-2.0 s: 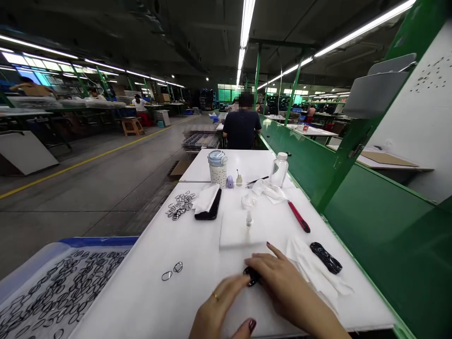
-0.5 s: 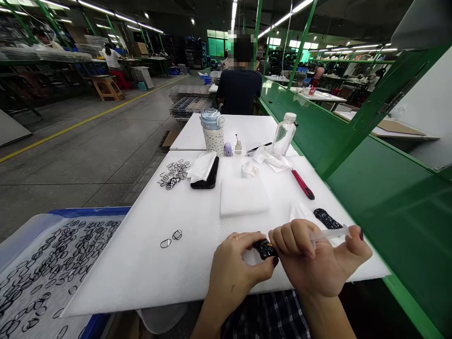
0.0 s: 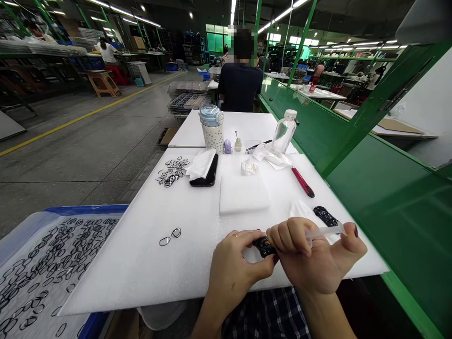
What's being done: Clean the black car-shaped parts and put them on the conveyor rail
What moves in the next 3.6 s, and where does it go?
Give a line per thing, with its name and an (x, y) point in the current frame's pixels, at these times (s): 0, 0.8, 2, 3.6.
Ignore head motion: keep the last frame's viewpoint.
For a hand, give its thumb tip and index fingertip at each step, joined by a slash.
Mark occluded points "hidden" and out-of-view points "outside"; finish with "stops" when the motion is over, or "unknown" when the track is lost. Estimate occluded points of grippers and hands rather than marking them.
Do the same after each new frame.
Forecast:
clear plastic syringe: (318, 234) (322, 238) (256, 174) (256, 174)
left hand: (269, 259)/(270, 237) (268, 258)/(269, 237) (273, 270)/(270, 238) (256, 270)/(269, 241)
right hand: (354, 221)/(311, 256) (362, 227)/(311, 258) (296, 224)/(287, 215) (340, 263)/(343, 280)

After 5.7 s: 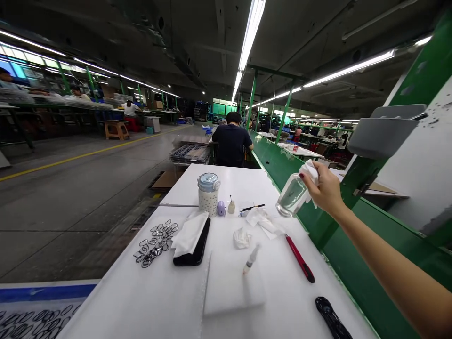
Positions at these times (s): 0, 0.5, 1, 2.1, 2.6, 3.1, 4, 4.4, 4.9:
white wiping cloth: (310, 172) (294, 222) (302, 231) (319, 234) (323, 206) (305, 232) outside outside outside
clear bottle with white cap: (295, 192) (284, 259) (288, 266) (290, 242) (299, 239) (293, 254) stops
right hand: (302, 175)/(307, 164) (289, 239)/(287, 221) (297, 242)/(291, 230) (318, 221)/(316, 225) (315, 217)/(316, 204) (315, 220)/(312, 226) outside outside/(319, 334) outside

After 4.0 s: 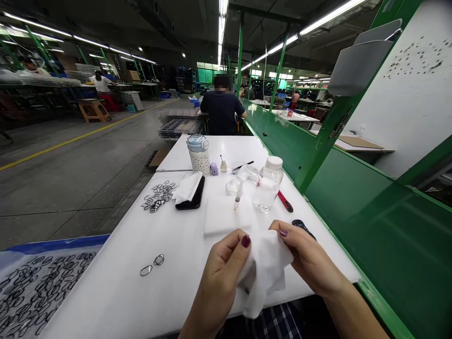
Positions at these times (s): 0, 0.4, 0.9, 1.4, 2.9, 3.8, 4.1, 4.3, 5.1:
white wiping cloth: (264, 266) (270, 263) (298, 262) (274, 276) (251, 266) (254, 280) (232, 275) (240, 281) (267, 273)
small black oval frame: (146, 270) (146, 270) (149, 274) (188, 276) (234, 279) (232, 284) (228, 288) (231, 285) hidden
left hand: (252, 236)/(252, 262) (223, 262)/(225, 259) (147, 274)/(152, 271) (185, 281)/(181, 274) (234, 280)/(236, 277) (231, 286)/(233, 278) (230, 288)/(229, 278) (231, 286)/(228, 277) (248, 283)/(253, 273)
right hand: (278, 231)/(279, 247) (295, 229)/(282, 230) (287, 244)/(292, 249) (261, 279)/(273, 290) (255, 273)/(256, 290) (251, 277)/(251, 295) (244, 288)/(234, 284) (250, 291)/(242, 288) (261, 273)/(263, 286)

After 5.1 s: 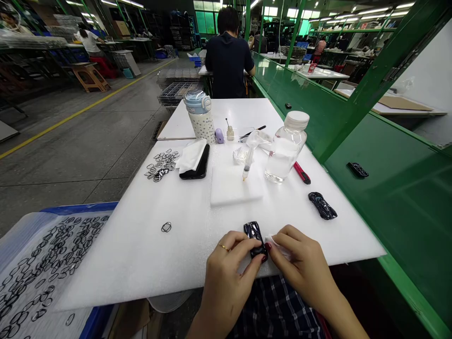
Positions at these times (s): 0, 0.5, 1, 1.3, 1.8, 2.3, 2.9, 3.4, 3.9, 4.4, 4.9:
black car-shaped part: (255, 240) (256, 242) (256, 242) (256, 244) (261, 241) (261, 243) (260, 239) (439, 281) hidden hidden hidden
black car-shaped part: (357, 169) (357, 169) (357, 169) (357, 169) (357, 169) (357, 169) (357, 169) (357, 169) (407, 194) (234, 246) (243, 253)
white wiping cloth: (278, 247) (276, 246) (275, 242) (278, 242) (276, 250) (297, 212) stops
left hand: (256, 252)/(262, 244) (250, 249)/(256, 234) (250, 248)/(256, 234) (253, 260)/(260, 229) (259, 253)/(257, 227) (258, 251)/(256, 227) (247, 227)/(241, 209) (252, 239)/(251, 228) (250, 241)/(252, 231) (231, 260)/(235, 232) (247, 272)/(248, 234)
right hand: (271, 244)/(272, 256) (269, 245)/(278, 258) (266, 241)/(277, 255) (272, 241)/(279, 254) (282, 260)/(270, 249) (299, 229)/(292, 216) (263, 251)/(254, 236) (436, 262)/outside (388, 202)/(403, 193) (245, 212)/(246, 191) (233, 175)/(236, 184)

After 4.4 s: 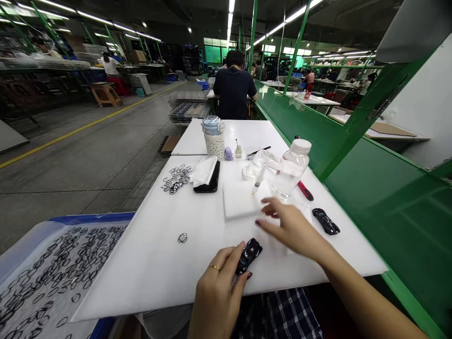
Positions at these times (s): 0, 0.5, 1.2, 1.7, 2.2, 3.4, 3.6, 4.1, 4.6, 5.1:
black car-shaped part: (248, 256) (258, 262) (260, 259) (263, 256) (263, 255) (265, 258) (265, 258) (262, 260) (259, 258) (259, 258)
clear plastic syringe: (258, 181) (256, 185) (265, 187) (324, 241) (317, 239) (327, 249) (313, 246) (254, 183) stops
white wiping cloth: (306, 224) (306, 224) (306, 224) (306, 224) (306, 224) (306, 224) (306, 224) (306, 224) (304, 229) (346, 244)
left hand: (244, 270)/(249, 243) (260, 284)/(259, 246) (262, 280)/(259, 247) (268, 269)/(266, 251) (267, 268)/(267, 250) (268, 270)/(264, 249) (268, 271)/(265, 249) (260, 279)/(263, 246) (198, 248)/(201, 240) (181, 239)/(183, 237)
right hand: (258, 224)/(257, 204) (247, 189)/(248, 198) (258, 194)/(254, 206) (354, 227)/(314, 265) (345, 227)/(311, 262) (355, 239)/(313, 269) (361, 223)/(312, 260) (307, 187)/(300, 194) (315, 208)/(313, 213) (363, 216)/(363, 228)

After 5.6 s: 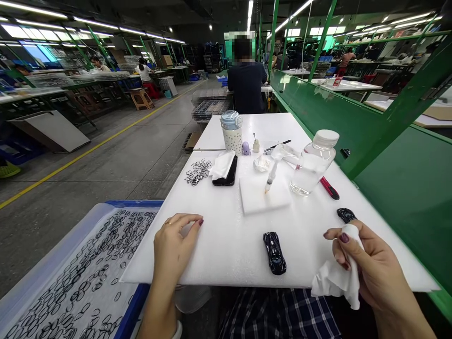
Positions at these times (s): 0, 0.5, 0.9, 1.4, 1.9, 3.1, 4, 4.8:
white wiping cloth: (340, 270) (339, 276) (343, 271) (320, 262) (319, 259) (277, 252) (280, 250) (295, 253)
small black oval frame: (198, 221) (195, 220) (212, 229) (224, 233) (263, 244) (262, 252) (260, 251) hidden
left hand: (199, 220)/(203, 220) (192, 217)/(194, 219) (210, 225)/(213, 229) (222, 233)/(229, 234) (259, 246)/(258, 240) (263, 255)/(260, 248) (264, 254)/(260, 247) (276, 261)/(278, 242)
right hand: (338, 236)/(344, 242) (339, 233)/(342, 249) (336, 235)/(338, 243) (306, 250)/(304, 255) (306, 248)/(306, 257) (285, 263)/(273, 255) (288, 262)/(278, 254) (289, 255)/(283, 252)

